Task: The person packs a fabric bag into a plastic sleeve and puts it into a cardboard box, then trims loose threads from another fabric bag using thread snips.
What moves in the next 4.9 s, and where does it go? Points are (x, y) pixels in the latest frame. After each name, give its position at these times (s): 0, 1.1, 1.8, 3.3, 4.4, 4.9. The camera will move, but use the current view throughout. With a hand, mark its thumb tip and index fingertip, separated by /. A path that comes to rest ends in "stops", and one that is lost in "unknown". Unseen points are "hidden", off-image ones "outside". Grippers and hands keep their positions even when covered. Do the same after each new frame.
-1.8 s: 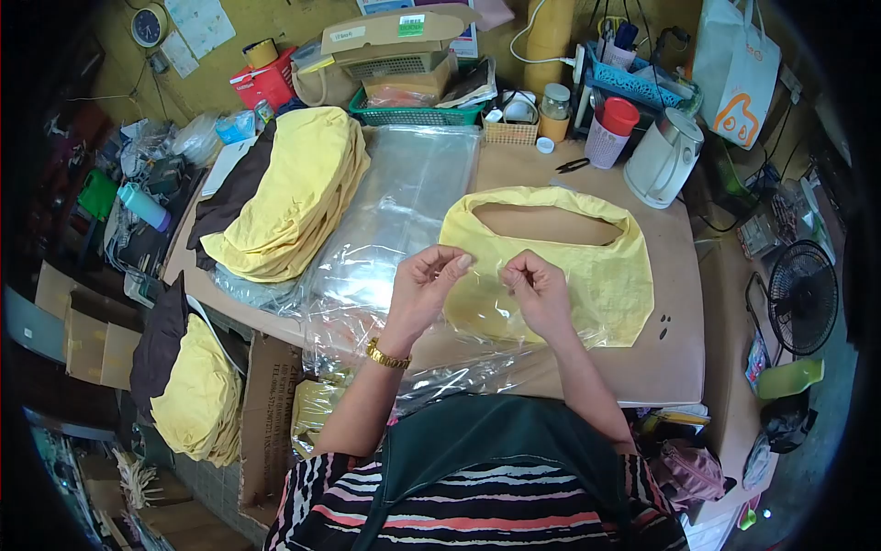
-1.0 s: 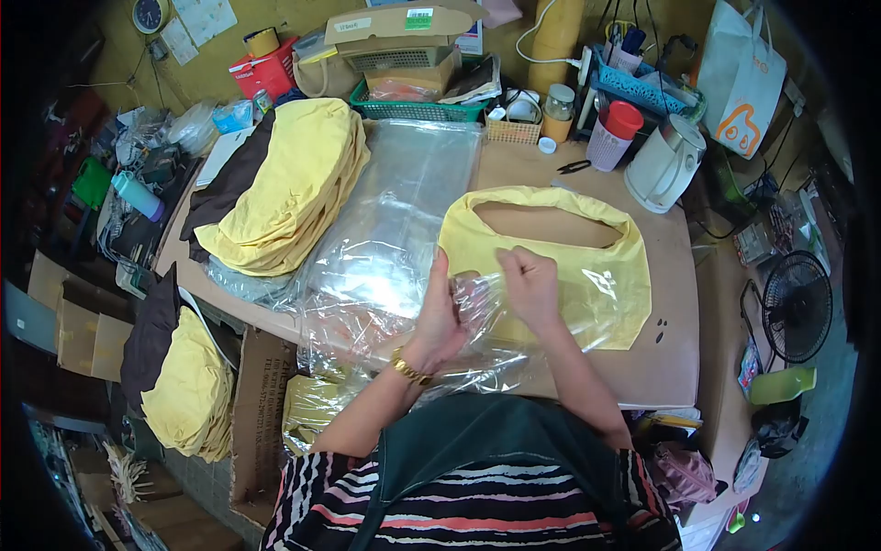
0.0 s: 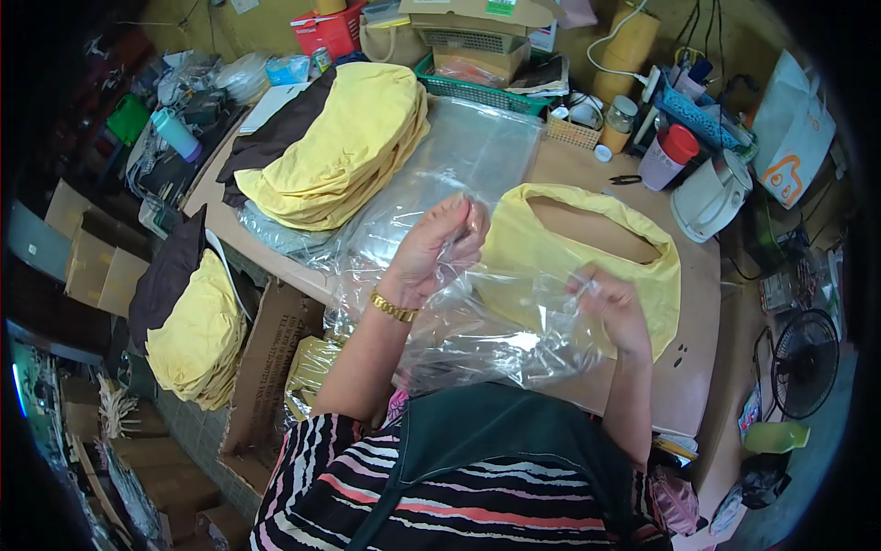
yellow fabric shoulder bag: (578, 273) (578, 273) (578, 273) (578, 273) (593, 284) (592, 300)
clear plastic sleeve: (489, 324) (560, 317) (567, 316) (552, 296) (518, 185) (552, 209)
left hand: (459, 200)/(466, 232) (495, 297)/(489, 304) (491, 285)/(500, 294) (446, 240)/(458, 245) (541, 294)/(527, 254) (571, 308)/(550, 261)
right hand: (581, 297)/(578, 303) (691, 290)/(683, 284) (664, 299)/(656, 295) (690, 322)/(670, 305) (589, 307)/(604, 271) (626, 393)/(633, 361)

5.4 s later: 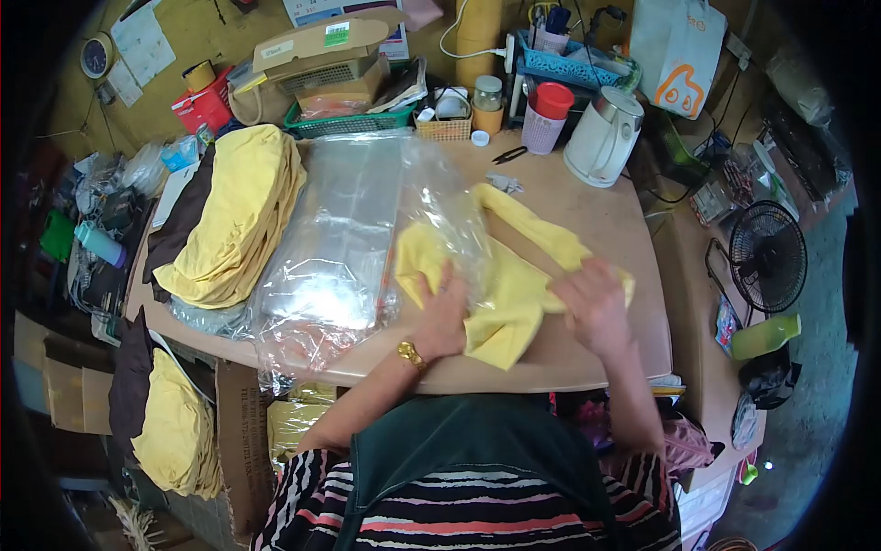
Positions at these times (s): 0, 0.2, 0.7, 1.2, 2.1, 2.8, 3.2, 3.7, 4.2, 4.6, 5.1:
yellow fabric shoulder bag: (504, 282) (516, 286) (452, 274) (439, 268) (550, 222) (323, 231) (399, 251) (423, 262) (351, 204) (487, 232) (505, 296)
clear plastic sleeve: (443, 220) (475, 219) (295, 265) (314, 274) (346, 258) (322, 180) (386, 164) (380, 174) (389, 258) (516, 240) (522, 284)
left hand: (492, 325)/(468, 272) (477, 346)/(471, 296) (215, 310)/(216, 295) (262, 343)/(273, 347) (319, 295)/(329, 270) (383, 265)/(422, 225) (293, 237)/(299, 169) (306, 204)/(346, 136) (526, 405)/(597, 364) (546, 388)/(610, 320) (505, 384)/(526, 288)
right hand: (565, 299)/(559, 294) (526, 259)/(514, 243) (461, 252)/(444, 239) (434, 253)/(425, 241) (595, 228)/(597, 223) (385, 234)/(381, 232) (446, 222)/(443, 214) (467, 240)/(461, 232) (400, 187)/(381, 184) (441, 326)/(424, 301) (465, 269)/(472, 223)

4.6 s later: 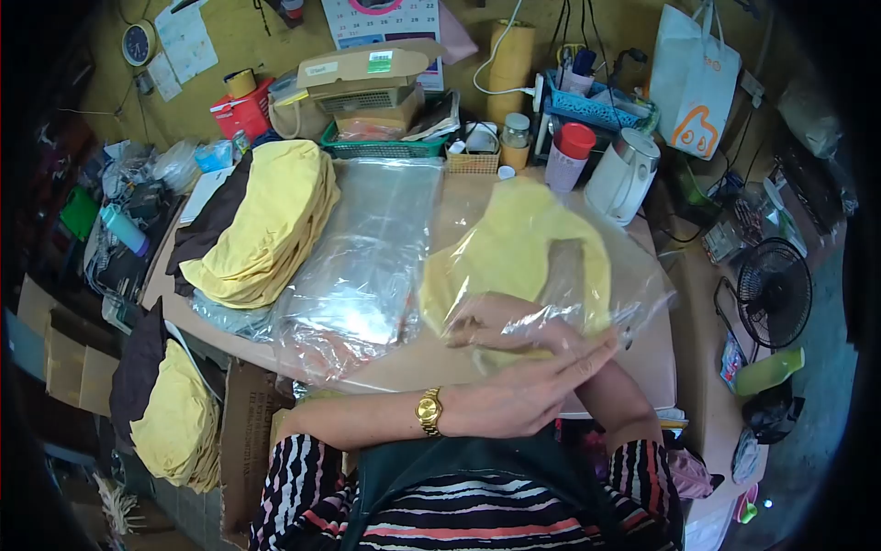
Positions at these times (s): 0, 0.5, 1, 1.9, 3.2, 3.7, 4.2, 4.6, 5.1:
yellow fabric shoulder bag: (509, 262) (522, 324) (522, 344) (564, 291) (536, 318) (523, 328) (508, 336) (506, 322) (505, 324)
clear plastic sleeve: (537, 269) (539, 310) (540, 331) (564, 304) (548, 334) (550, 336) (532, 341) (528, 325) (528, 328)
left hand: (556, 403)/(616, 340) (522, 390)/(544, 308) (528, 308)/(541, 260) (504, 332)/(489, 305) (458, 342)/(461, 340) (458, 332)/(468, 335) (439, 321)/(449, 326) (424, 319)/(436, 326) (428, 365)/(410, 354)
right hand: (461, 344)/(447, 320) (485, 296)/(495, 253) (510, 312)/(514, 265) (514, 285)/(499, 250) (461, 352)/(455, 319) (512, 285)/(531, 248) (529, 276)/(539, 242) (576, 377)/(559, 367) (556, 336)/(553, 332)

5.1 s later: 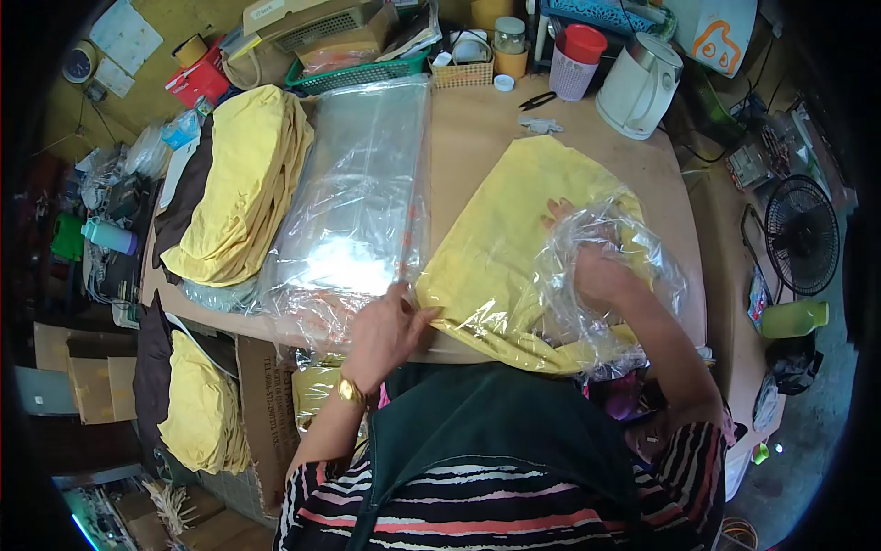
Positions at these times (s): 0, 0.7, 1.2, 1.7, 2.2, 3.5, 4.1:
yellow fabric shoulder bag: (520, 259) (537, 241) (540, 238) (529, 241) (550, 251) (418, 251) (427, 249)
clear plastic sleeve: (548, 262) (554, 249) (555, 245) (542, 247) (572, 261) (505, 247) (493, 241)
left hand: (435, 318)/(414, 306) (505, 297)/(508, 268) (471, 240)/(477, 233) (208, 231)/(185, 215) (484, 218)/(458, 219) (356, 261)/(341, 265) (369, 262)/(353, 265)
right hand: (580, 268)/(575, 263) (534, 284)/(553, 240) (534, 288)/(546, 244) (535, 289)/(544, 244) (594, 310)/(614, 297) (725, 263)/(741, 238) (631, 208)/(651, 213)

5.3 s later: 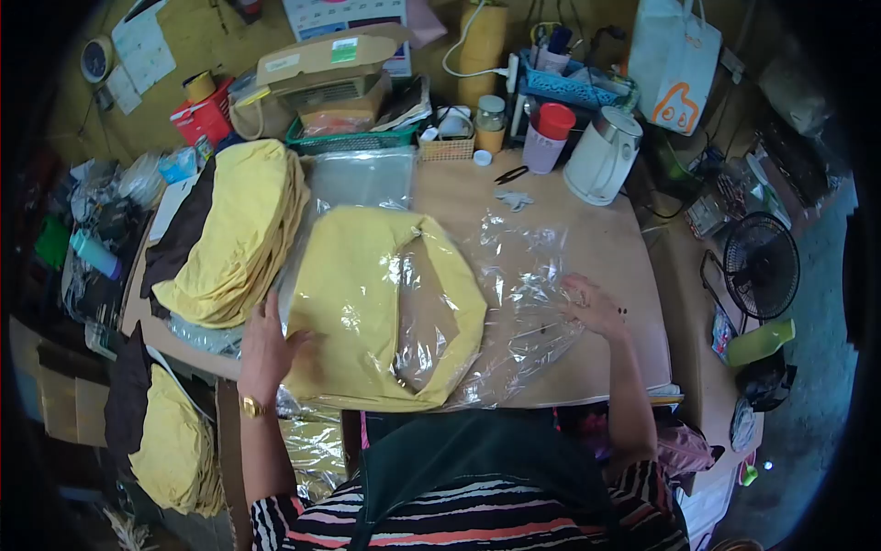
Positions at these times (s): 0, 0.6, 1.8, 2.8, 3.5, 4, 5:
yellow fabric shoulder bag: (369, 309) hidden (412, 320) (394, 322) (384, 322) (377, 317) (392, 308)
clear plastic sleeve: (427, 306) (457, 302) (445, 278) (430, 273) (432, 265) (415, 266) (416, 311)
right hand: (567, 298)/(571, 274) (638, 212)/(612, 220) (554, 291)/(544, 257) (639, 225)/(637, 226) (633, 191)/(623, 198) (629, 207)/(634, 212) (525, 238)/(530, 235)

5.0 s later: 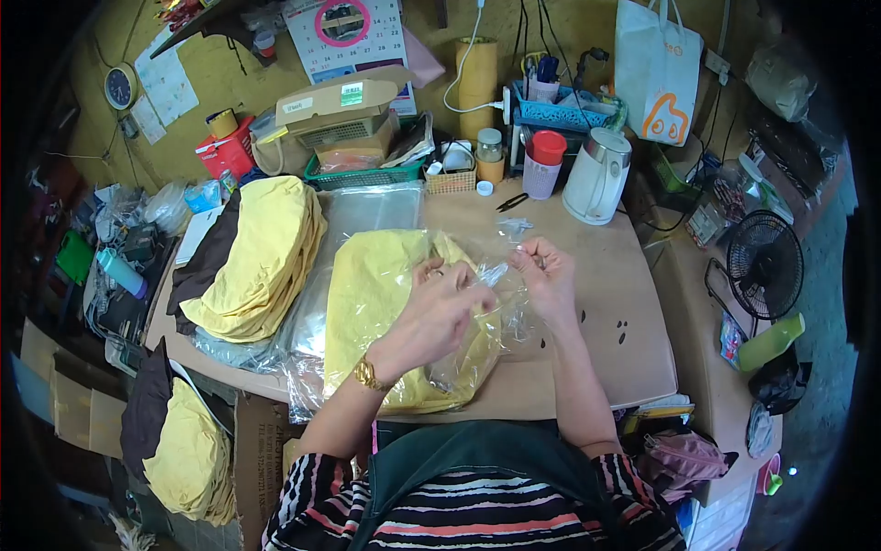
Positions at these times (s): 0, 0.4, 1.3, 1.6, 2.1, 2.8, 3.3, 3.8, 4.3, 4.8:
left hand: (462, 305)/(486, 287) (461, 311)/(480, 306) (473, 310)/(480, 309) (461, 315)/(459, 313) (463, 325)/(458, 310) (459, 308)/(458, 306) (466, 309)/(465, 307) (458, 319)/(460, 310) (481, 352)/(483, 342) (475, 350)/(474, 336)
right hand: (509, 253)/(513, 250) (486, 268)/(488, 261) (499, 255)/(466, 261) (499, 262)/(505, 234) (456, 318)/(457, 312) (498, 320)/(501, 311) (491, 316)/(489, 317) (487, 355)/(479, 349) (493, 335)/(492, 329) (498, 342)/(495, 339)

